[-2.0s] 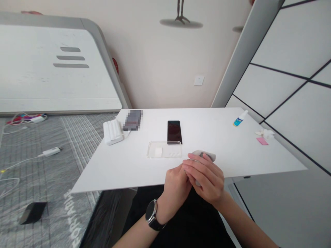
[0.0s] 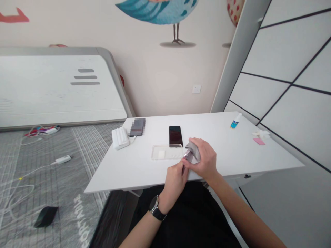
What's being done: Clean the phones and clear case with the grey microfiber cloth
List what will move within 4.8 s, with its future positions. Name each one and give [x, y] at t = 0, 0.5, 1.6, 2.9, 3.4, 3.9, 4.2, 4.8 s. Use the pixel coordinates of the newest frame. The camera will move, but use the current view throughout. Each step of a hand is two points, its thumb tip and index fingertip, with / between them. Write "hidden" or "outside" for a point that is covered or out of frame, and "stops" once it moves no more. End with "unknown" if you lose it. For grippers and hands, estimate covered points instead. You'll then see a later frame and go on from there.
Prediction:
black phone with lilac edges: [188, 156] hidden [196, 161] [193, 168] [195, 166] [192, 169] [196, 166] [196, 167]
grey microfiber cloth: [193, 151] [185, 161] [208, 156] [202, 161] [187, 168] [198, 157] [189, 161] [188, 167]
left hand: [186, 166]/[187, 171] [185, 165]/[186, 171] [194, 172]/[192, 155] [192, 182]/[179, 155] [189, 179]/[178, 154] stops
right hand: [184, 158]/[186, 144] [183, 157]/[180, 148] [210, 161]/[204, 149] [198, 171]/[192, 165] [184, 201]/[182, 174] [186, 186]/[186, 161] [183, 194]/[181, 166] [188, 197]/[185, 171]

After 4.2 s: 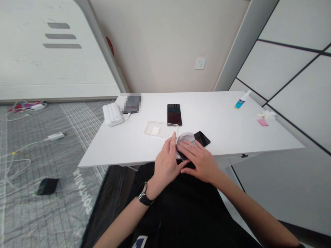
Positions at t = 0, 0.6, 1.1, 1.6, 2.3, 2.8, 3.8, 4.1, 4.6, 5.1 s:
grey microfiber cloth: [186, 140] [185, 145] [202, 134] [185, 148] [188, 148] [201, 136] [198, 134] [202, 132] [184, 143] [204, 132]
left hand: [187, 158]/[174, 132] [186, 157]/[174, 133] [188, 158]/[178, 138] stops
right hand: [179, 170]/[178, 145] [184, 173]/[181, 149] [188, 162]/[189, 143] [183, 174]/[182, 149] [188, 173]/[185, 152] [187, 163]/[189, 142] [183, 159]/[187, 138] [183, 156]/[187, 136] [182, 167]/[182, 144] [186, 158]/[189, 138]

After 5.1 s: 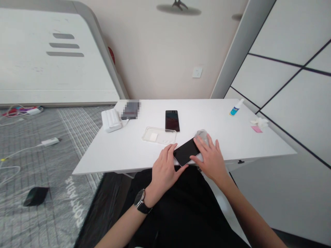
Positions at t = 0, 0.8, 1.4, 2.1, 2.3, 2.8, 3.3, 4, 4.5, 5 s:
black phone with lilac edges: [187, 151] [191, 150] [189, 152] [191, 150] [189, 152] [187, 149] [191, 149] [191, 148] [187, 152] [211, 141]
grey microfiber cloth: [202, 138] [185, 152] [187, 144] [187, 150] [193, 148] [201, 138] [183, 152] [183, 151] [193, 141] [219, 133]
clear phone case: [159, 136] [159, 136] [159, 136] [159, 136] [159, 136] [159, 136] [159, 136] [159, 136] [159, 136] [161, 144]
left hand: [186, 164]/[177, 145] [185, 163]/[177, 145] [184, 163]/[176, 145] [184, 163]/[176, 145] [185, 163]/[177, 145] [186, 163]/[177, 145] [183, 163]/[178, 145] [185, 163]/[178, 145] [187, 167]/[180, 146] [155, 154]/[153, 149]
right hand: [184, 165]/[187, 144] [182, 179]/[182, 151] [180, 169]/[181, 146] [188, 176]/[185, 154] [189, 176]/[187, 153] [189, 165]/[189, 146] [182, 178]/[180, 153] [184, 175]/[182, 150] [188, 164]/[185, 148] [224, 140]/[217, 133]

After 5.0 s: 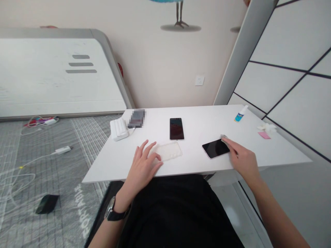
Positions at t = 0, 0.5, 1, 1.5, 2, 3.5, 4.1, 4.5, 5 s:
grey microfiber cloth: [224, 139] [192, 149] [191, 150] [181, 161] [181, 163] [181, 160] [189, 151] [180, 164] [189, 149]
clear phone case: [167, 152] [183, 157] [183, 160] [187, 156] [188, 157] [186, 158] [183, 161] [187, 158] [183, 159]
left hand: [160, 161]/[159, 156] [181, 169]/[174, 145] [182, 172]/[171, 146] [183, 173]/[175, 150] stops
right hand: [230, 146]/[222, 139] [200, 155]/[191, 147] [184, 168]/[182, 151] [176, 192]/[175, 160] [177, 193]/[174, 163] [179, 188]/[176, 159] [184, 183]/[182, 155] [181, 190]/[176, 160] [179, 179]/[179, 154]

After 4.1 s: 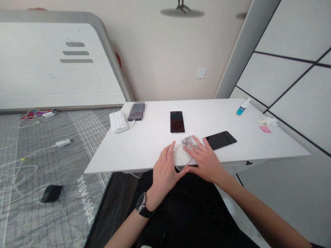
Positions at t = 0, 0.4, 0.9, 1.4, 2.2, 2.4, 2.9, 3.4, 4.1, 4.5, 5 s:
grey microfiber cloth: [189, 143] [180, 156] [189, 142] [187, 148] [181, 151] [192, 138] [183, 146] [179, 154] [187, 139] [180, 152] [185, 142]
left hand: [185, 164]/[174, 142] [184, 164]/[174, 142] [183, 163]/[174, 142] [183, 163]/[173, 141] [182, 162]/[174, 141] [182, 162]/[173, 141] [180, 162]/[173, 141] stops
right hand: [184, 174]/[182, 148] [181, 181]/[176, 152] [179, 171]/[179, 147] [186, 165]/[181, 153] [181, 172]/[177, 149] [181, 165]/[180, 146] [182, 166]/[179, 150] [180, 164]/[174, 151] [182, 163]/[178, 146] [186, 163]/[177, 153] [182, 159]/[176, 148]

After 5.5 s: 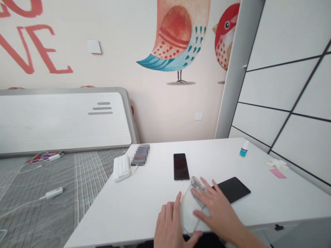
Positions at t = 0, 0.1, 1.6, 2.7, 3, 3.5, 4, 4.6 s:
grey microfiber cloth: [197, 185] [187, 211] [214, 199] [187, 187] [195, 182] [184, 210] [200, 183] [193, 192]
clear phone case: [191, 207] [192, 202] [186, 199] [190, 203] [193, 203] [196, 201] [199, 207] [194, 205]
left hand: [190, 228]/[179, 194] [188, 227]/[179, 194] [182, 219]/[177, 196] [184, 215]/[183, 223] [184, 215]/[183, 224] [186, 220]/[187, 225] [187, 220]/[189, 219] [186, 222]/[190, 217]
right hand: [190, 219]/[185, 196] [190, 227]/[181, 206] [222, 207]/[214, 188] [198, 199]/[186, 191] [202, 199]/[191, 189] [200, 212]/[186, 205] [208, 201]/[196, 189] [204, 208]/[190, 195]

